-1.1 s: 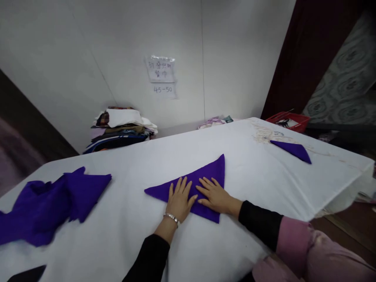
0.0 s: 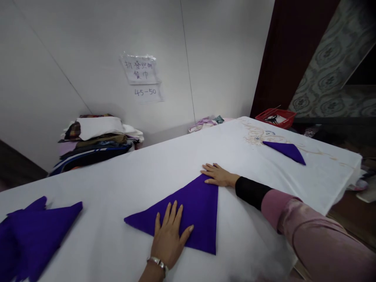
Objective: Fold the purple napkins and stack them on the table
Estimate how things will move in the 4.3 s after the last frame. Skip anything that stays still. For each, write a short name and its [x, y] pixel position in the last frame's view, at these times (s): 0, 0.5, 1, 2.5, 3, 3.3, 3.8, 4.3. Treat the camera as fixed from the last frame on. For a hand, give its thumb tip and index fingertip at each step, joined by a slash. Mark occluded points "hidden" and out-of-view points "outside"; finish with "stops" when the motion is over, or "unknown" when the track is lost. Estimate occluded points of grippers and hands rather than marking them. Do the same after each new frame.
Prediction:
left hand: [190, 226]/[182, 206] [189, 226]/[182, 205] [190, 226]/[182, 206] [210, 244]/[204, 216] [208, 243]/[203, 215] [207, 244]/[204, 215] [210, 247]/[205, 217] [213, 246]/[205, 215]
right hand: [205, 183]/[200, 172] [219, 161]/[220, 165] [214, 164]/[214, 166] [216, 161]/[216, 161] [207, 215]/[197, 194] [207, 189]/[201, 176] unknown

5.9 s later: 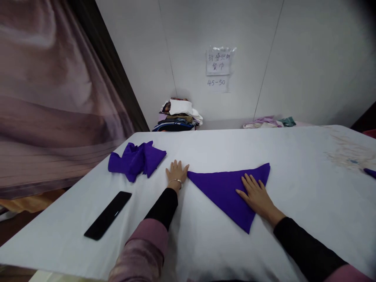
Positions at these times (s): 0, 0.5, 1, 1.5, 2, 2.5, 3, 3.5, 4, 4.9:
left hand: [188, 165]/[181, 161] [216, 182]/[209, 170] [199, 166]/[190, 159] [234, 194]/[228, 178] unknown
right hand: [237, 192]/[241, 178] [237, 191]/[241, 177] [236, 190]/[241, 177] [236, 188]/[240, 175] [252, 173]/[255, 165] [255, 170]/[261, 163] [230, 191]/[233, 174] [249, 186]/[253, 173] stops

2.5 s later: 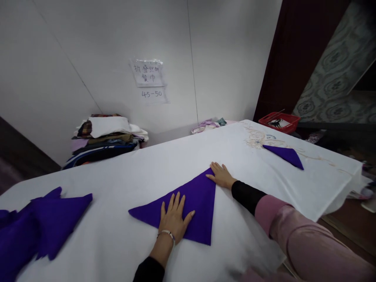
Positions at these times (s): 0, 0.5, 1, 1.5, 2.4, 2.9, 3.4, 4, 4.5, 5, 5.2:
left hand: [193, 210]/[184, 195] [191, 210]/[184, 195] [194, 211]/[185, 196] [223, 232]/[212, 205] [150, 211]/[139, 203] [165, 208]/[157, 197] [181, 211]/[173, 197] [217, 235]/[208, 210] unknown
right hand: [206, 175]/[210, 165] [187, 212]/[188, 189] [204, 194]/[206, 178] stops

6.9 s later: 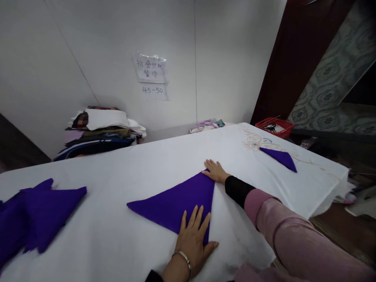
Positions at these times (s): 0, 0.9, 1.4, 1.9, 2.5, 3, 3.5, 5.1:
purple triangular folded napkin: [184, 204] [184, 204] [184, 204] [184, 204] [184, 204] [189, 204] [188, 208] [189, 191]
left hand: [217, 243]/[211, 213] [217, 243]/[211, 215] [213, 236]/[205, 210] [208, 241]/[210, 221] [177, 244]/[185, 220] [137, 214]/[144, 204] [145, 270]/[156, 262] unknown
right hand: [202, 171]/[204, 162] [197, 205]/[193, 186] [209, 181]/[205, 172] [217, 190]/[208, 187] [218, 196]/[208, 192] [204, 243]/[192, 241] [223, 204]/[215, 205] [222, 194]/[218, 187]

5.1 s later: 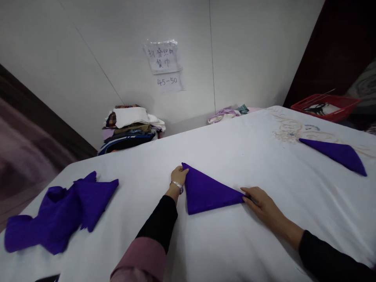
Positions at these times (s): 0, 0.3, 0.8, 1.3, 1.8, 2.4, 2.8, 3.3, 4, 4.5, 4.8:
right hand: [245, 198]/[240, 190] [246, 197]/[241, 190] [246, 196]/[241, 191] [246, 195]/[241, 191] [255, 195]/[249, 189] [249, 200]/[249, 203] [252, 202]/[252, 206] [251, 203]/[250, 205] [252, 204]/[252, 206] [255, 199]/[255, 202] [249, 199]/[252, 201]

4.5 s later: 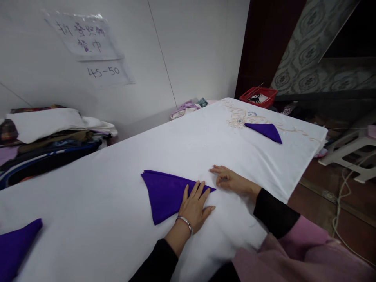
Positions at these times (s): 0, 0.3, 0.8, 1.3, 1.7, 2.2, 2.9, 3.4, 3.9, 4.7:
right hand: [216, 185]/[217, 188] [212, 187]/[215, 187] [215, 190]/[215, 186] [215, 187]/[216, 187] [211, 188]/[212, 182] [212, 188]/[210, 175] stops

